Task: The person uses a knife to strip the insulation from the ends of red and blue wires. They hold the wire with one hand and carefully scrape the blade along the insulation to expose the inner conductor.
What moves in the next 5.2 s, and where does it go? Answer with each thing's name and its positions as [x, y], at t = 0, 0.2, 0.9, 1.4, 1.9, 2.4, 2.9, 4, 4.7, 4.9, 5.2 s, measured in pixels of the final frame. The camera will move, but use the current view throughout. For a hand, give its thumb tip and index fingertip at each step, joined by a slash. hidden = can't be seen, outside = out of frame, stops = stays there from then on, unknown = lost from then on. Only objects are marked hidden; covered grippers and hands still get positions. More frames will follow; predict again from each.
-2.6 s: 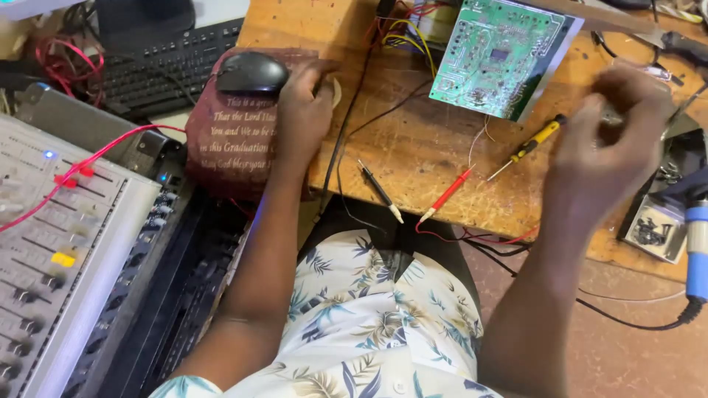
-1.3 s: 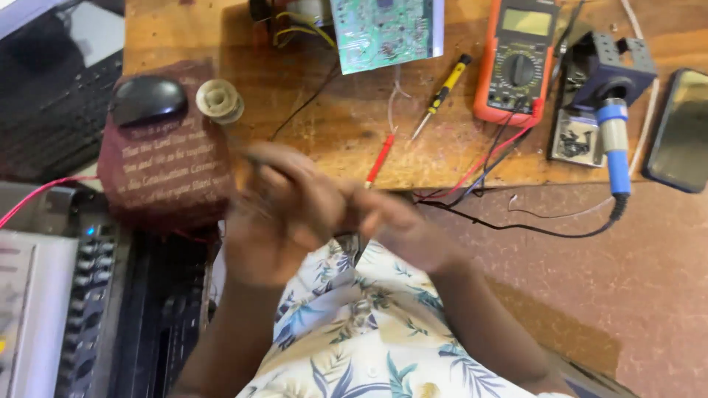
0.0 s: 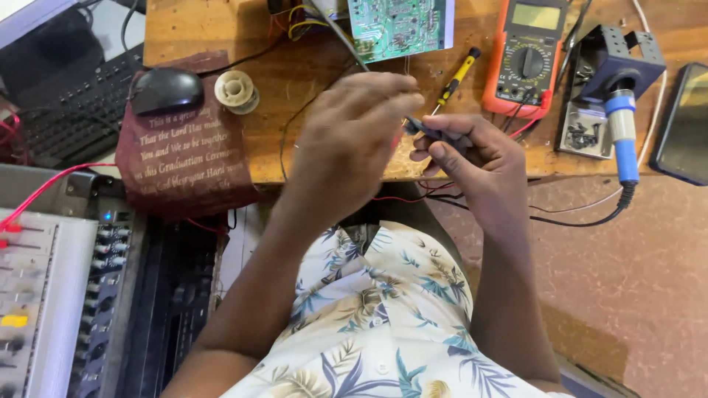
kitchen knife with black handle: outside outside outside outside outside outside outside [602, 43] [444, 178] [443, 174] [439, 174]
black power cable: [352, 53] [338, 79] [324, 64] [301, 35] [274, 61] [258, 36] [275, 24] [309, 81] [325, 103] stops
green circuit board with black back panel: [398, 22] [398, 22] [398, 22] [398, 22] [395, 46] [378, 46] stops
black taped cable end piece: [442, 134] [464, 119] [441, 126] [379, 76] [380, 87] [383, 106] [398, 97] [474, 128] [475, 138] [476, 138] [473, 131]
left hand: [402, 121]/[418, 99] [418, 124]/[423, 122] [401, 126]/[400, 133] [357, 112]/[363, 103] [348, 125]/[363, 106] [351, 124]/[361, 121] [362, 113]/[369, 112] [417, 151]/[425, 152] [429, 155]/[425, 161] stops
right hand: [430, 146]/[427, 125] [453, 123]/[452, 103] [459, 115]/[438, 119] outside [423, 34]/[430, 24] [402, 49]/[411, 46] [489, 16]/[476, 24] [563, 28]/[599, 33] [442, 194]/[449, 182] [446, 192]/[445, 195] [442, 196]/[445, 211]

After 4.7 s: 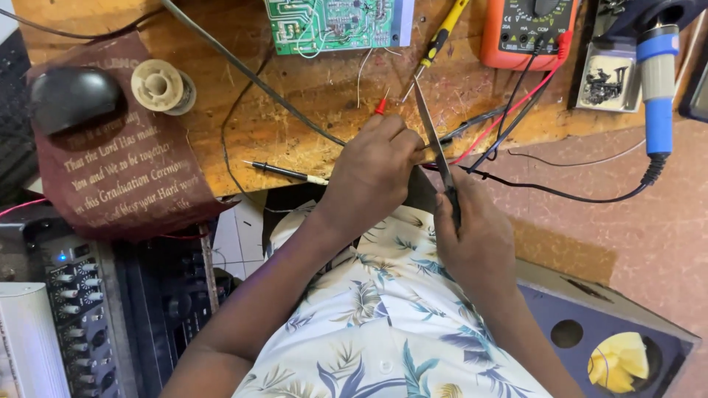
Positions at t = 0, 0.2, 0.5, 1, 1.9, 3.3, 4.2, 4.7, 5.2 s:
kitchen knife with black handle: [438, 155] [437, 148] [431, 146] [424, 135] [422, 154] [403, 116] [439, 159] [419, 167] [392, 136]
black power cable: [277, 97] [277, 97] [278, 95] [277, 89] [270, 93] [275, 92] [254, 107] [250, 107] [263, 98]
black taped cable end piece: [476, 121] [476, 120] [472, 112] [474, 123] [472, 137] [460, 98] [453, 122] [452, 123] [457, 114]
left hand: [419, 147]/[415, 155] [418, 147]/[415, 149] [423, 147]/[417, 147] [419, 146]/[416, 148] [405, 143]/[407, 149] [411, 144]/[410, 154] [402, 165]/[402, 177] [391, 168]/[398, 159] [387, 192]/[402, 186]
right hand: [439, 193]/[446, 174] [443, 189]/[442, 185] [438, 188]/[442, 200] [433, 181]/[445, 187] [443, 208]/[449, 208] [454, 185]/[440, 174] [458, 206]/[456, 213] [441, 209]/[451, 216] [435, 193]/[428, 176]

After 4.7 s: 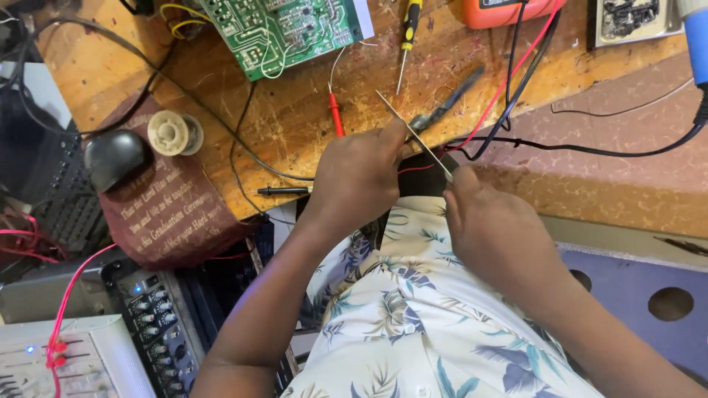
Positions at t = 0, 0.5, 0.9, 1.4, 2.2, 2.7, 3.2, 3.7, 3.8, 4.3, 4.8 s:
kitchen knife with black handle: [429, 153] [395, 126] [424, 128] [387, 117] [381, 118] [383, 120] [379, 130] [374, 127] [368, 124] [366, 129] [370, 141]
black power cable: [238, 138] [242, 128] [225, 143] [203, 153] [200, 144] [197, 145] [201, 147] [200, 146] [200, 146] [196, 142] [195, 142]
left hand: [388, 164]/[392, 154] [385, 190]/[396, 182] [381, 166]/[385, 147] [360, 151]/[366, 146] [356, 144]/[367, 141] [355, 137]/[365, 138] [358, 141]/[364, 148] [355, 142]/[361, 147] [354, 144]/[360, 149] [351, 145]/[354, 147] [351, 149]/[351, 150]
right hand: [448, 197]/[461, 202] [440, 180]/[430, 164] [436, 178]/[429, 177] [399, 165]/[396, 148] [394, 158]/[390, 159] [396, 162]/[396, 168] [392, 164]/[401, 173] [387, 169]/[391, 180] [382, 159]/[387, 174] [378, 169]/[385, 179] [382, 184]/[392, 190]

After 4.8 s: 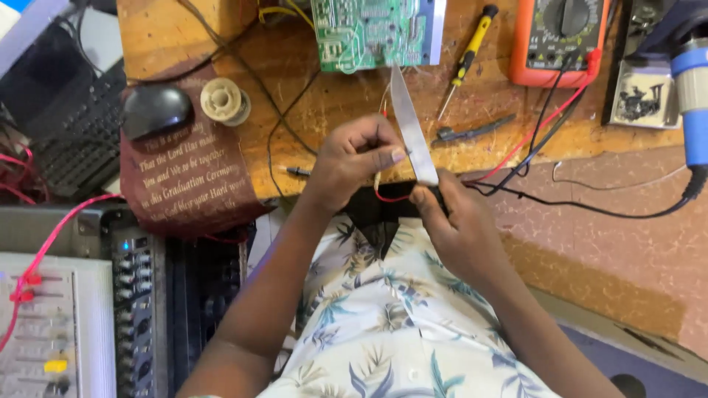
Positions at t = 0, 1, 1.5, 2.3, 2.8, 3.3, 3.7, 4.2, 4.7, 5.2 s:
kitchen knife with black handle: [416, 149] [411, 131] [397, 153] [400, 193] [449, 145] [432, 150] [407, 183] [410, 179] [396, 172] [446, 129]
black power cable: [271, 105] [278, 106] [331, 107] [352, 121] [347, 118] [345, 116] [356, 112] [345, 107] [346, 94] [349, 111]
left hand: [405, 148]/[403, 150] [411, 156]/[408, 155] [411, 181]/[409, 178] [390, 170]/[389, 162] [401, 168]/[387, 162] [419, 186]/[420, 195] [415, 203]/[409, 214] [404, 203]/[410, 221] [396, 195]/[408, 206] [391, 182]/[397, 198]
right hand: [418, 189]/[423, 198] [413, 165]/[412, 181] [414, 183]/[413, 178] [410, 200]/[409, 197] [422, 186]/[421, 172] [422, 178]/[419, 169] [411, 198]/[414, 192] [409, 202]/[428, 214] [404, 190]/[416, 199] [415, 172]/[413, 173]

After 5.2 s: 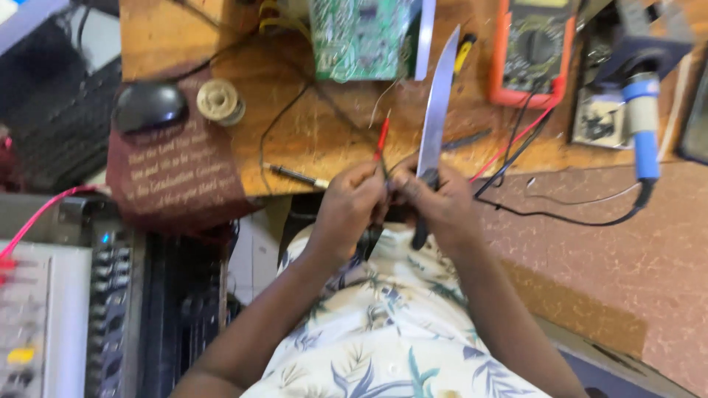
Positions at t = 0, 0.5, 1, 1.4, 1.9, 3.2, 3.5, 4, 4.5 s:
kitchen knife with black handle: [431, 138] [442, 135] [467, 114] [576, 67] [510, 99] [492, 103] [490, 107] [471, 110] [461, 108]
black power cable: [343, 116] [340, 122] [347, 129] [449, 100] [390, 120] [343, 136] [337, 129] [349, 105] [359, 107]
left hand: [379, 183]/[384, 199] [400, 179]/[407, 201] [415, 168]/[412, 200] [428, 246]/[407, 268] [431, 161]/[431, 171] [434, 156]/[427, 142] [419, 155]/[423, 150] [404, 147]/[406, 140] [414, 158]/[399, 157]
right hand: [402, 176]/[400, 177] [406, 174]/[410, 163] [420, 143]/[421, 151] [535, 58]/[532, 67] [458, 119]/[445, 127] [437, 128]/[439, 121] [440, 140]/[435, 137] [426, 148]/[416, 141] [422, 145]/[415, 146]

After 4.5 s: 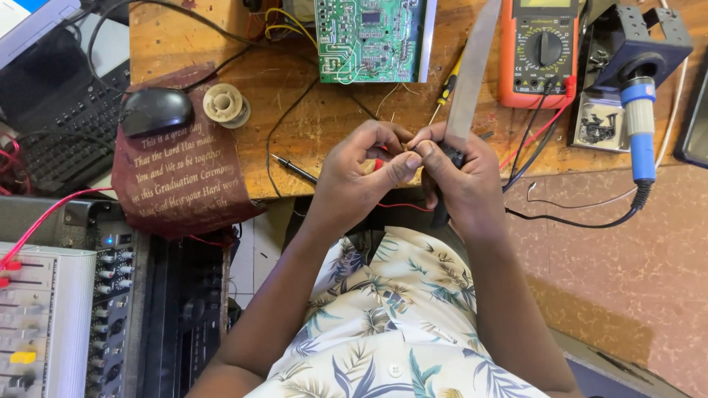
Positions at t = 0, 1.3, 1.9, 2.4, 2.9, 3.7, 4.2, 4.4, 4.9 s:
kitchen knife with black handle: [462, 108] [429, 109] [419, 117] [424, 115] [484, 107] [493, 113] [505, 112] [450, 118] [538, 170]
black power cable: [363, 107] [356, 107] [363, 111] [367, 113] [377, 129] [403, 145] [318, 128] [313, 122] [318, 119]
black taped cable end piece: [477, 139] [477, 139] [477, 139] [477, 139] [477, 139] [477, 139] [477, 139] [432, 145] [494, 183]
left hand: [417, 156]/[402, 156] [399, 151]/[399, 154] [393, 150]/[395, 151] [399, 156]/[400, 154] [382, 154]/[384, 156] [411, 154]/[413, 136] [392, 163]/[394, 156] [396, 169]/[374, 155] [399, 167]/[393, 164]
right hand: [424, 144]/[417, 146] [415, 152]/[410, 154] [405, 154]/[403, 152] [415, 155]/[411, 160] [449, 135]/[447, 133] [432, 148]/[436, 142] [467, 127]/[461, 121] [426, 158]/[435, 136] [508, 194]/[499, 187]

